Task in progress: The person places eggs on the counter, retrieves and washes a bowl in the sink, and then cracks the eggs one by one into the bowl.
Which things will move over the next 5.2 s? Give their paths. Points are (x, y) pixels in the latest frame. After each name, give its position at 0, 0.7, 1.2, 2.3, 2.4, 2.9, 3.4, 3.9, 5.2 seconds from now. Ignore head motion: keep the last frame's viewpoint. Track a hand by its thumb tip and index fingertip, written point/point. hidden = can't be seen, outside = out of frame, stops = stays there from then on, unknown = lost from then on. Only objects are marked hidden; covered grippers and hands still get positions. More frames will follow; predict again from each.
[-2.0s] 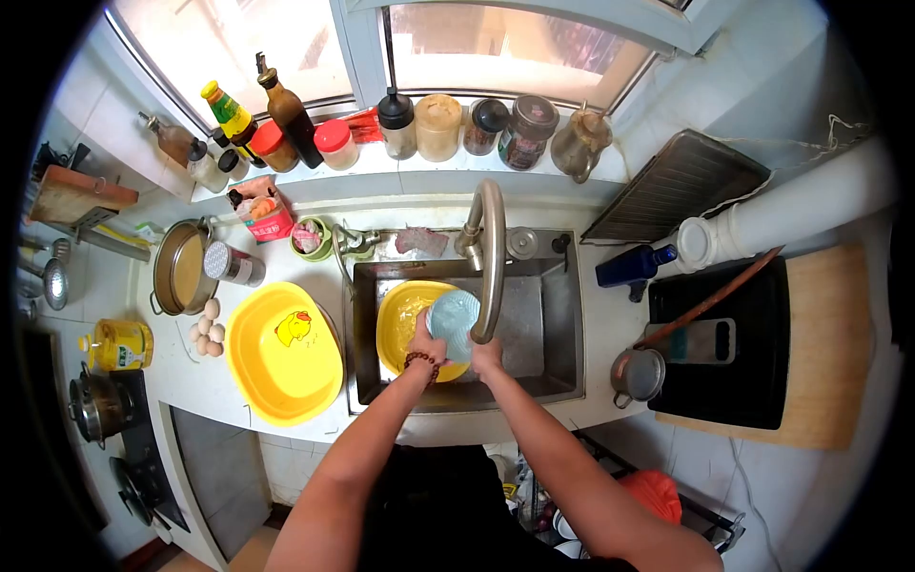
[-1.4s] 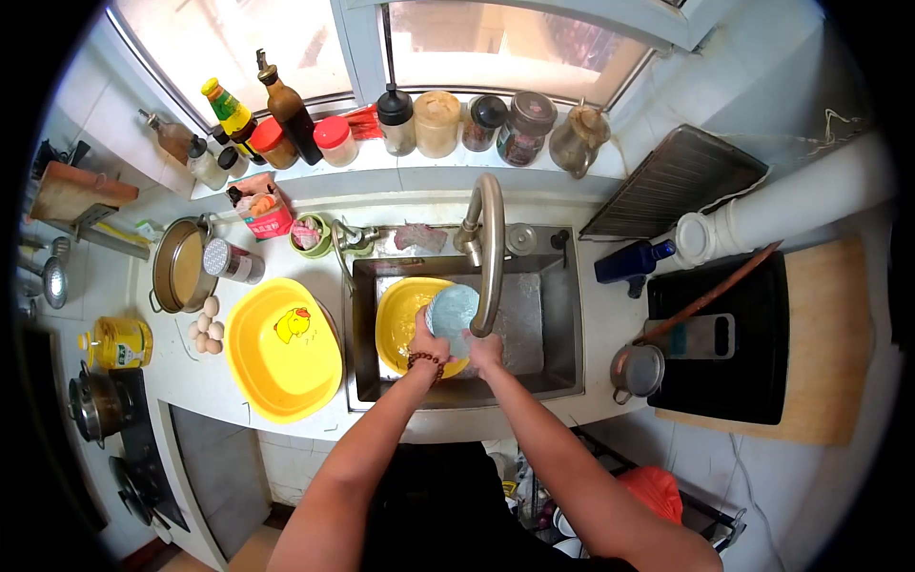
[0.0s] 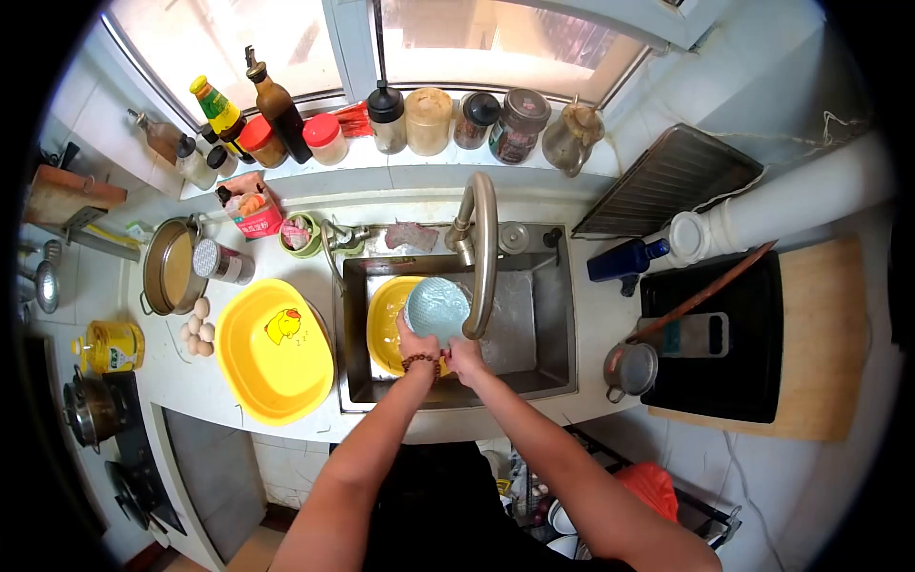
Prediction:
blue and white patterned bowl: (437, 310) (443, 319) (437, 314) (493, 320) (465, 321) (424, 341) (456, 370) (487, 369) (222, 436)
curved metal faucet with lever handle: (478, 239) (478, 239) (478, 239) (478, 239) (478, 239) (484, 243) (477, 217) stops
left hand: (430, 338)/(407, 306) (430, 342)/(417, 304) (422, 335)/(411, 305) (466, 322)/(471, 301) (438, 330)/(445, 299) (391, 358)/(396, 315) (420, 380)/(433, 345) (425, 384)/(422, 366) (206, 448)/(199, 421)
right hand: (448, 338)/(451, 343) (464, 333)/(464, 339) (458, 334)/(458, 339) (524, 341)/(515, 303) (498, 340)/(490, 299) (484, 267)/(493, 249) (477, 374)/(484, 346) (509, 373)/(523, 344) (245, 462)/(249, 458)

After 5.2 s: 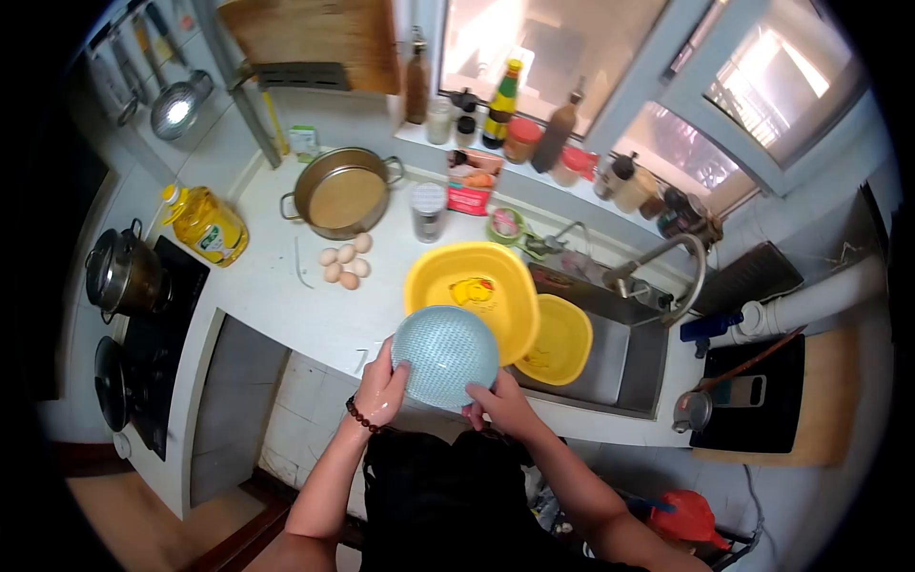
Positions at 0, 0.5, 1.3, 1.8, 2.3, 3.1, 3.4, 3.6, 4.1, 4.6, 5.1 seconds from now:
blue and white patterned bowl: (445, 355) (310, 332) (297, 286) (523, 292) (668, 300) (688, 318) (661, 317) (656, 305) (375, 273) (323, 319) (323, 318)
left hand: (406, 364)/(406, 333) (287, 349)/(289, 328) (271, 291)/(270, 266) (476, 260)/(497, 233) (652, 276)/(676, 251) (685, 292)/(719, 259) (655, 298)/(692, 266) (644, 285)/(683, 257) (350, 259)/(355, 236) (300, 320)/(309, 317) (301, 318)/(308, 316)
right hand: (470, 385)/(464, 385) (327, 345)/(331, 343) (313, 295)/(321, 281) (536, 318)/(543, 298) (684, 326)/(713, 299) (715, 329)/(749, 309) (682, 330)/(712, 309) (675, 320)/(701, 303) (405, 287)/(414, 282) (339, 323)/(346, 323) (346, 293)/(355, 299)

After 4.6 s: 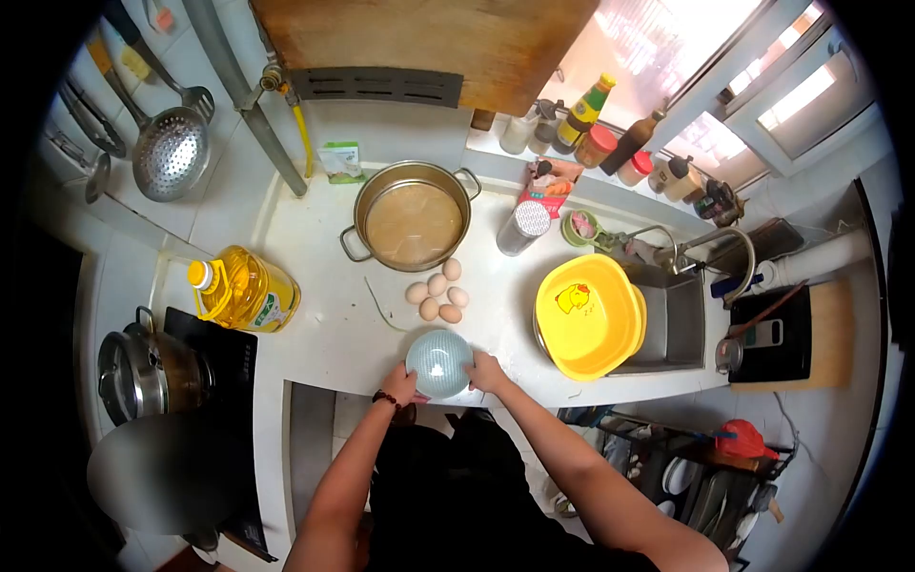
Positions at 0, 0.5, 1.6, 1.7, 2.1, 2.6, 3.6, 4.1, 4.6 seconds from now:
brown egg: (450, 313) (450, 313) (470, 351) (464, 355) (467, 355) (466, 354) (424, 348) stops
left hand: (415, 372)/(417, 364) (405, 367)/(407, 361) (399, 366)/(400, 362) (400, 363)/(402, 360) (399, 362)/(400, 358) (399, 365)/(395, 358) (417, 359)/(422, 340) (420, 361)/(423, 343) (411, 358)/(420, 341)
right hand: (463, 364)/(465, 360) (463, 332)/(467, 333) (464, 363)/(470, 343) (461, 364)/(468, 344) (464, 366)/(470, 348) (464, 366)/(471, 346) (424, 361)/(428, 342) (423, 365)/(426, 345) (432, 367)/(428, 346)

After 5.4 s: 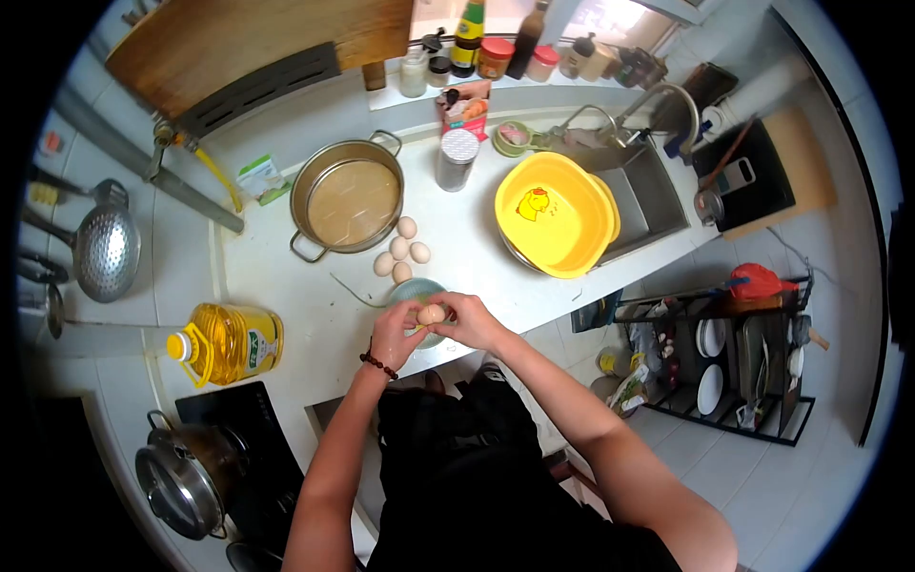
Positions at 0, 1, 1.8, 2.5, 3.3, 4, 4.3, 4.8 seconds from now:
brown egg: (430, 315) (699, 424) hidden hidden hidden hidden hidden hidden
left hand: (429, 329)/(421, 308) (693, 430)/(696, 419) (578, 384)/(570, 378) (450, 373)/(445, 369) (409, 345)/(399, 338) stops
right hand: (433, 329)/(431, 306) (693, 428)/(706, 423) (625, 368)/(630, 349) (532, 332)/(531, 322) (461, 310)/(459, 306) (431, 306)/(427, 302) (433, 311)/(431, 310) (425, 307)/(424, 304)

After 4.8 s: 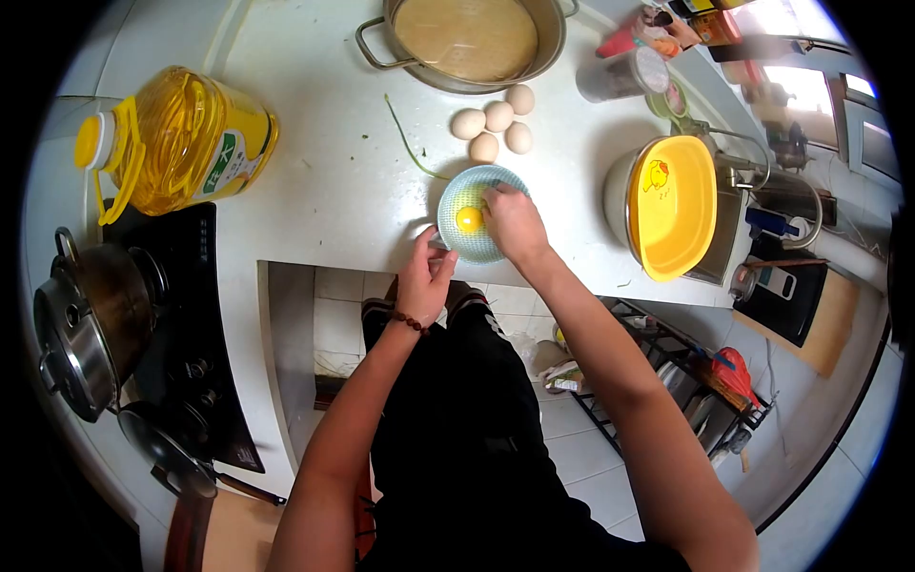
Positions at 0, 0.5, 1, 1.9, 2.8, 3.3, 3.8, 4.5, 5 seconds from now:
right hand: (491, 209)/(491, 204) (490, 206)/(495, 206) (488, 208)/(492, 200) (488, 204)/(492, 202) (487, 205)/(490, 202) (486, 204)/(489, 203) (490, 201)/(490, 201) (521, 224)/(524, 207) (557, 176)/(561, 159)

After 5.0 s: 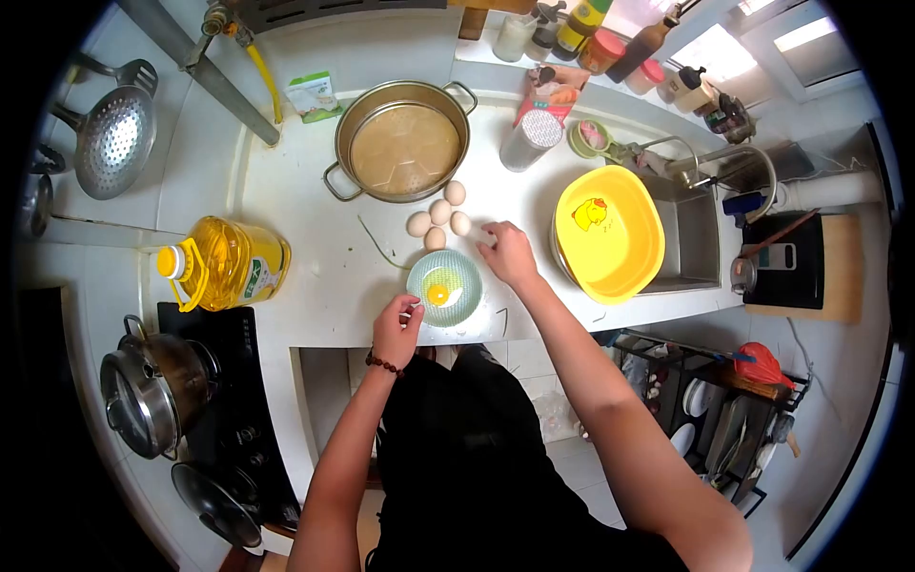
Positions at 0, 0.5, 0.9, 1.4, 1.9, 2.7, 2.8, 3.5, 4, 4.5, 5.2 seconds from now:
pale egg: (460, 223) (463, 220) (489, 238) (483, 290) (463, 290) (449, 289) (449, 289) (450, 280) (449, 281) (448, 282) (469, 295)
left hand: (422, 308)/(418, 301) (415, 312)/(403, 302) (421, 313)/(407, 296) (425, 315)/(411, 295) (436, 312)/(434, 277) (450, 305)/(448, 283) (450, 305)/(448, 283) (430, 297)/(436, 274) (426, 299)/(429, 272) (428, 304)/(424, 276) (453, 306)/(456, 292)
right hand: (481, 246)/(485, 232) (466, 228)/(469, 213) (488, 252)/(492, 230) (487, 305)/(484, 282) (464, 296)/(466, 280) (453, 306)/(453, 286) (454, 308)/(452, 284) (476, 294)/(462, 275) (481, 297)/(466, 274) (474, 302)/(466, 275) (474, 320)/(482, 283)

